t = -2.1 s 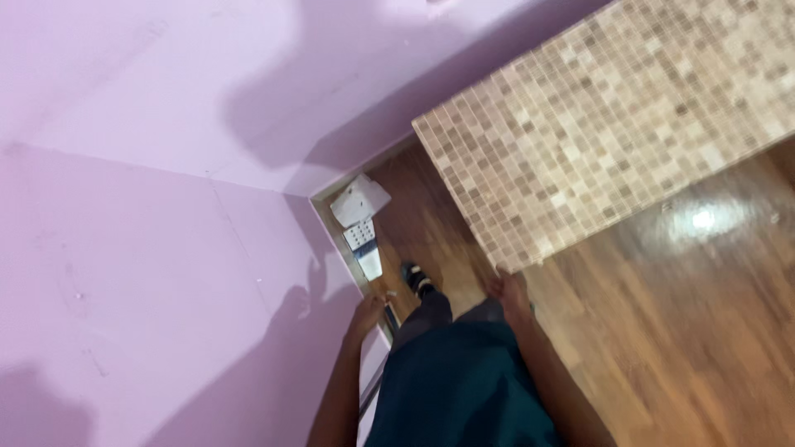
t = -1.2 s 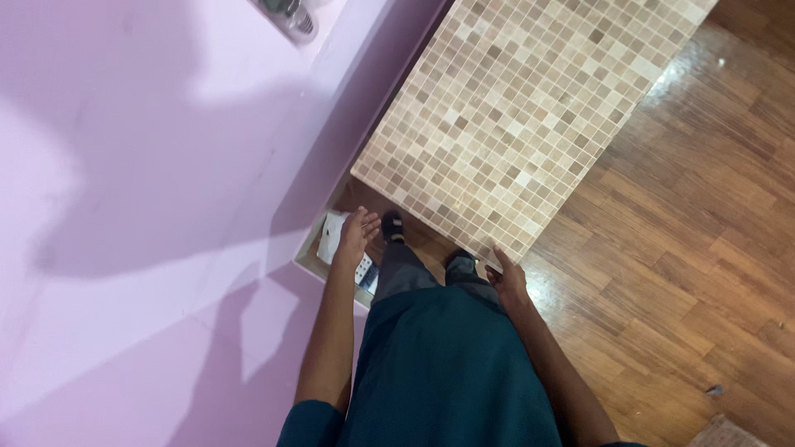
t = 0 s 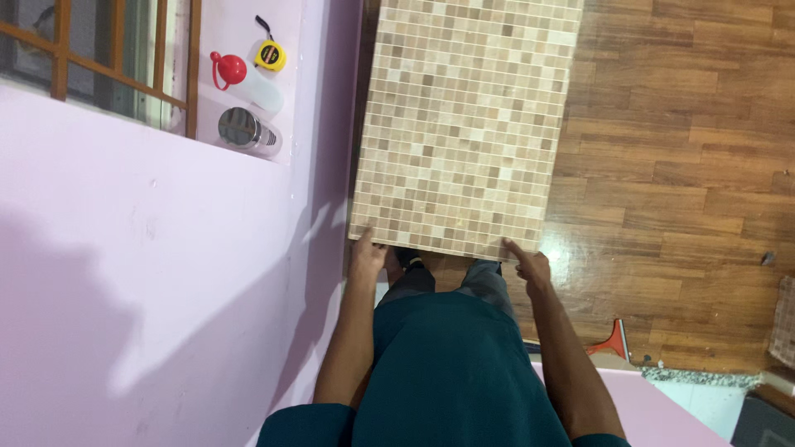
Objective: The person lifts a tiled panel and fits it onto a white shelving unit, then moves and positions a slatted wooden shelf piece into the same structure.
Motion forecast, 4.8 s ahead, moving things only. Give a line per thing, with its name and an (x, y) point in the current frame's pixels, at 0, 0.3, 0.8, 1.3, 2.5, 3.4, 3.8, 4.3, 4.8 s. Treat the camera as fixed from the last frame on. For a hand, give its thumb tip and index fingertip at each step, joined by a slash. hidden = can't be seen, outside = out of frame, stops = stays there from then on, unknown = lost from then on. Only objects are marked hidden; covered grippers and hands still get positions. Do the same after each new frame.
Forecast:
long desk with beige mosaic-tile top: (470, 87) (470, 86) (468, 75) (461, 72) (451, 82) (444, 76) stops
left hand: (372, 226)/(371, 230) (374, 224)/(367, 219) (372, 229)/(360, 219) (371, 232)/(370, 228) (377, 234)/(377, 223) (403, 298)/(404, 295) (458, 320)/(456, 316) (515, 346)/(513, 350) (502, 284)/(503, 286)
right hand: (507, 244)/(518, 259) (503, 248)/(511, 258) (498, 258)/(501, 262) (498, 251)/(504, 264) (503, 253)/(506, 262) (589, 264)/(588, 267) (644, 285)/(642, 290) (689, 292)/(685, 296) (667, 218)/(666, 223)

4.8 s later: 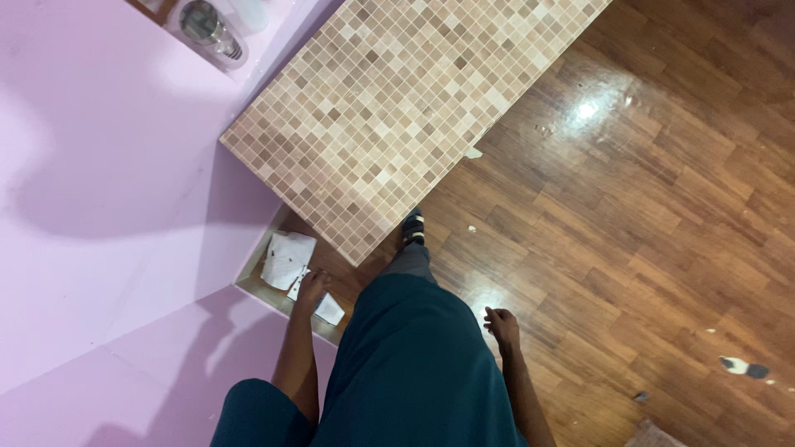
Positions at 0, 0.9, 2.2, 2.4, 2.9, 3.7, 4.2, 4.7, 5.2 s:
long desk with beige mosaic-tile top: (422, 81) (422, 81) (422, 81) (422, 81) (422, 81) (422, 81) (469, 121) (478, 109) (461, 115)
left hand: (328, 271)/(331, 275) (345, 245)/(359, 240) (589, 58)/(573, 72) (600, 41)/(587, 53) (685, 29)/(678, 45) outside outside outside outside
right hand: (485, 303)/(486, 309) (597, 211)/(594, 222) (786, 20)/(781, 37) outside outside outside outside outside outside

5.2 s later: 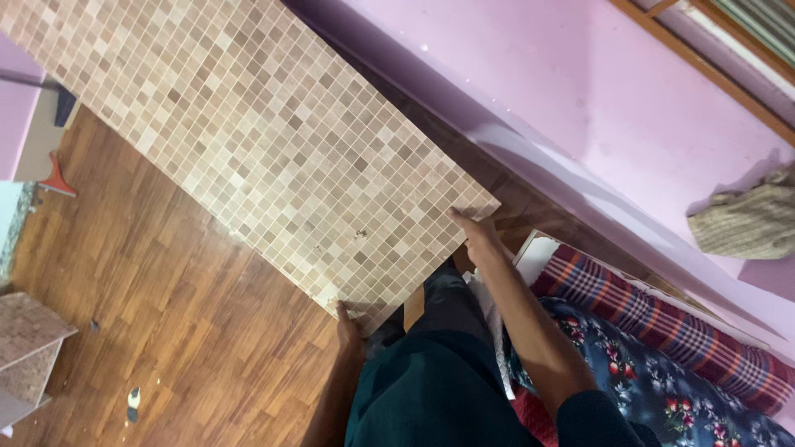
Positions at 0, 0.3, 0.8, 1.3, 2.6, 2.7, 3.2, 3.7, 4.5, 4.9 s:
long desk with beige mosaic-tile top: (242, 137) (250, 126) (252, 123) (248, 125) (309, 117) (309, 117) (309, 117) (309, 117) (309, 117) (295, 125)
left hand: (337, 302)/(349, 310) (340, 302)/(355, 309) (340, 300)/(352, 305) (340, 298)/(368, 306) (226, 422)/(225, 425) (220, 432)/(229, 443) (210, 359)/(215, 355) (137, 321)/(144, 324) (43, 136)/(74, 145) (57, 68)/(104, 95)
right hand: (450, 214)/(460, 213) (450, 214)/(451, 209) (448, 207)/(462, 213) (451, 212)/(458, 213) (352, 324)/(365, 318) (349, 324)/(362, 319) (341, 330)/(345, 350) (254, 277)/(271, 277) (240, 220)/(247, 221) (232, 205)/(234, 210)

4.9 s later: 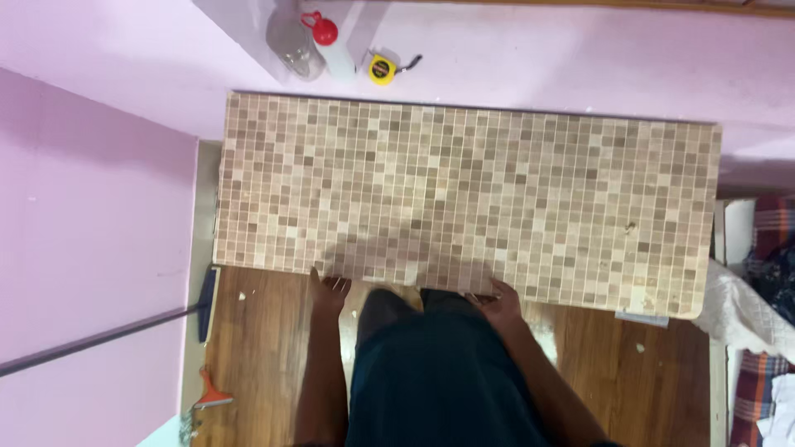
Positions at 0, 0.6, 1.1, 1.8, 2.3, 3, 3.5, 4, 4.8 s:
left hand: (311, 265)/(333, 269) (278, 264)/(308, 254) (280, 261)/(314, 256) (291, 290)/(317, 286) (271, 329)/(296, 322) (218, 418)/(244, 414) (182, 353)/(210, 348) (144, 290)/(171, 294) (132, 204)/(150, 217)
right hand: (493, 282)/(485, 290) (479, 280)/(474, 281) (473, 306)/(477, 276) (472, 286)/(472, 295) (473, 283)/(472, 298) (363, 312)/(367, 311) (313, 311)/(323, 313) (293, 272)/(300, 272) (240, 325)/(247, 328)

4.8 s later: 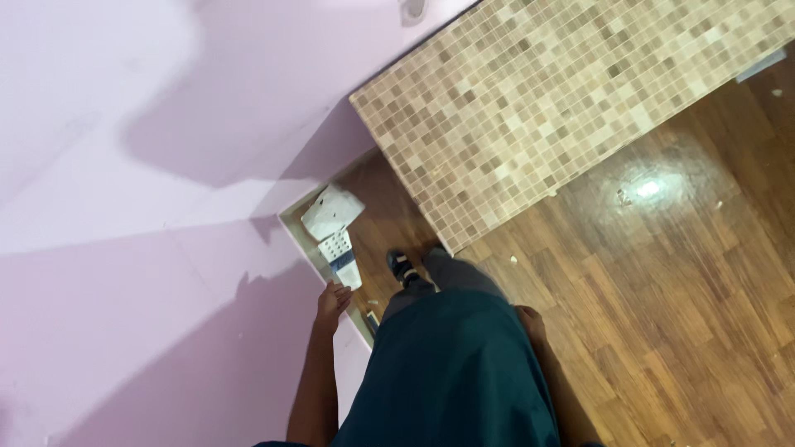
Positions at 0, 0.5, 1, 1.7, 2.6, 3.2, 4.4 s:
long desk with beige mosaic-tile top: (578, 87) (578, 87) (541, 108) (543, 87) (547, 82) (584, 62) (584, 62)
left hand: (331, 276)/(346, 280) (360, 198)/(374, 208) (374, 133)/(384, 152) (393, 130)/(396, 136) (389, 130)/(380, 140) (371, 152)/(368, 161) (543, 262)/(530, 258)
right hand: (511, 298)/(511, 301) (491, 250)/(482, 252) (459, 241)/(460, 239) (446, 222)/(442, 241) (448, 226)/(454, 247) (459, 268)/(451, 280) (537, 380)/(518, 381)

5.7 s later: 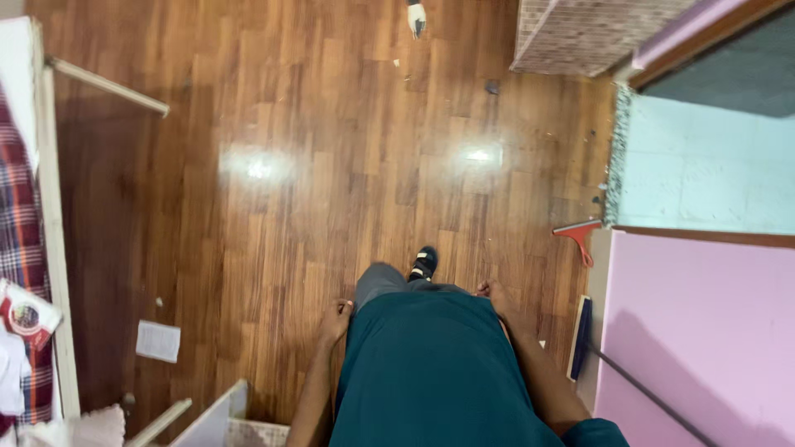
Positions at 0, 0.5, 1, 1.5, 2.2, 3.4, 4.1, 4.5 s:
tall cabinet with beige mosaic-tile pattern: (584, 31) (584, 31) (584, 31) (584, 31) (584, 31) outside outside outside
left hand: (352, 296)/(348, 297) (372, 216)/(364, 219) (406, 118)/(395, 120) (506, 115)/(491, 118) outside outside outside outside
right hand: (485, 273)/(473, 288) (498, 280)/(503, 286) (530, 244)/(524, 253) (598, 213)/(587, 225) (631, 155)/(621, 167) outside outside outside

